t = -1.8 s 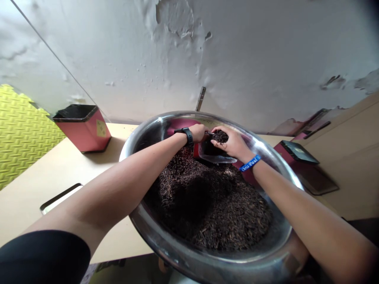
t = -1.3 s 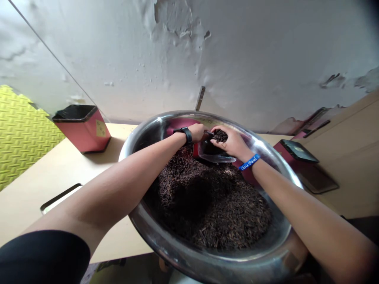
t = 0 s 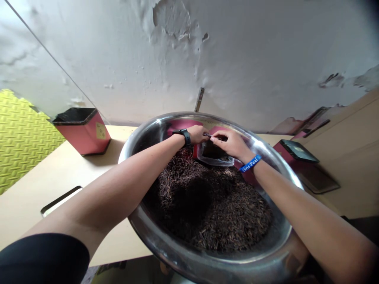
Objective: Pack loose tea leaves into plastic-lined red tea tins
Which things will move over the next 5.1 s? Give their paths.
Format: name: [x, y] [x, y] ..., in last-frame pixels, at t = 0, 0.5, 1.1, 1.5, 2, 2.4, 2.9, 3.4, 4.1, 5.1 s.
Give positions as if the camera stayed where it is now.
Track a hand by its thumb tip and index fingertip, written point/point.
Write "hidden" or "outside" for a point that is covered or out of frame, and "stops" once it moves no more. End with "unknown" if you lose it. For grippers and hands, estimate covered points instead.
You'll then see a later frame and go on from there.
red tea tin with clear plastic liner: [212, 155] [213, 155] [213, 156] [216, 155] [216, 156] [216, 156] [216, 156] [216, 156] [213, 155] [210, 146]
left hand: [209, 138]/[209, 139] [209, 138]/[209, 139] [208, 139]/[211, 137] [217, 137]/[219, 134] [219, 140]/[221, 140] [219, 142]/[223, 143] [220, 144]/[223, 145] [221, 133]/[220, 134] [205, 139]/[207, 139] [204, 127]/[201, 125]
right hand: [213, 139]/[212, 140] [213, 140]/[210, 141] [214, 144]/[210, 143] [212, 143]/[212, 144] [211, 143]/[215, 146] [210, 145]/[213, 144] [209, 147]/[213, 145] [210, 141]/[211, 142] [235, 121]/[211, 133] [248, 112]/[227, 123]

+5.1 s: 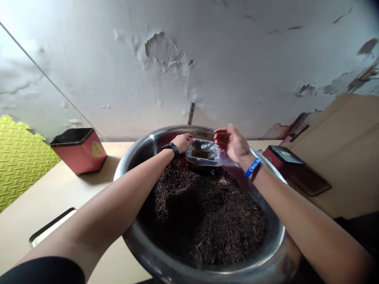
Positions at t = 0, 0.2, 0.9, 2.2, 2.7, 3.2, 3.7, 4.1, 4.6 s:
left hand: [195, 140]/[193, 137] [197, 140]/[194, 133] [219, 143]/[222, 141] [224, 148]/[224, 148] [222, 147]/[222, 149] [218, 149]/[216, 153] [188, 134]/[188, 136] [218, 147]/[223, 142] [221, 148]/[230, 141]
right hand: [230, 126]/[215, 135] [229, 128]/[208, 138] [210, 143]/[209, 140] [224, 130]/[205, 133] [221, 132]/[208, 132] [216, 136]/[209, 136] [206, 146]/[201, 145] [209, 143]/[207, 136] [213, 141]/[208, 134]

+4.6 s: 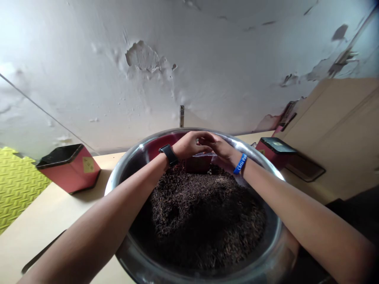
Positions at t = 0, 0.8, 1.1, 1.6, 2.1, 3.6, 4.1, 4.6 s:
right hand: [201, 142]/[197, 136] [200, 146]/[195, 138] [200, 143]/[195, 137] [200, 144]/[195, 138] [199, 149]/[194, 141] [194, 196]/[186, 178] [198, 199]/[187, 182] [197, 198]/[189, 183]

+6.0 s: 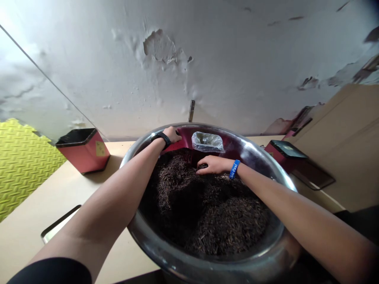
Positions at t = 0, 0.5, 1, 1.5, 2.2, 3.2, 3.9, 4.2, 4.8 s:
left hand: [180, 139]/[180, 139] [187, 140]/[186, 139] [191, 134]/[189, 133] [200, 136]/[191, 125] [185, 172]/[185, 166] [192, 175]/[197, 174] [199, 163]/[200, 162] [196, 158]/[198, 158] [191, 157]/[193, 154]
right hand: [197, 173]/[199, 172] [208, 135]/[208, 129] [213, 135]/[209, 136] [211, 138]/[208, 142] [205, 197]/[193, 177] [201, 191]/[197, 180] [200, 173]/[201, 170] [200, 167]/[203, 166] [200, 164]/[200, 162]

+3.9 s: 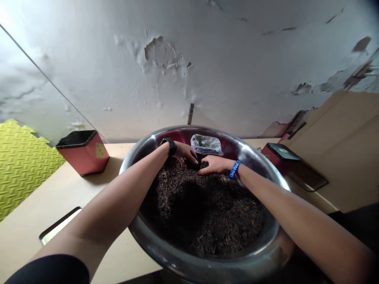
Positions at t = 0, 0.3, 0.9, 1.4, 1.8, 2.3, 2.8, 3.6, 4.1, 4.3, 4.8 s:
left hand: [198, 164]/[199, 164] [195, 160]/[197, 160] [191, 159]/[192, 156] [190, 159]/[191, 156] [188, 157]/[186, 157] [181, 161]/[178, 159] [185, 156]/[183, 155] [193, 138]/[191, 138] [193, 136]/[191, 136] [193, 136]/[192, 136] [194, 134]/[193, 133]
right hand: [198, 174]/[200, 172] [199, 169]/[202, 168] [199, 166]/[199, 164] [199, 166]/[199, 164] [199, 165]/[198, 163] [196, 156]/[197, 154] [201, 136]/[206, 137] [205, 140]/[206, 136] [207, 141]/[201, 137] [205, 142]/[201, 137] [207, 143]/[210, 138]

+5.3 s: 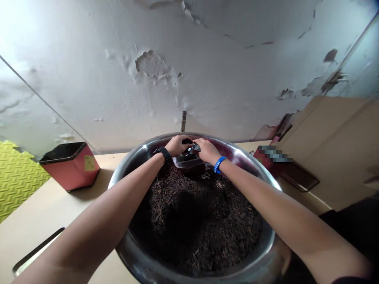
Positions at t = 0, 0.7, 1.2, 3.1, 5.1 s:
red tea tin with clear plastic liner: [190, 160] [190, 161] [191, 160] [187, 155] [181, 147]
left hand: [193, 146]/[194, 143] [191, 152]/[194, 150] [192, 156]/[196, 153] [173, 145]/[175, 146] [166, 137]/[166, 136]
right hand: [194, 150]/[192, 143] [195, 150]/[192, 143] [196, 151]/[193, 144] [207, 171]/[204, 167] unknown

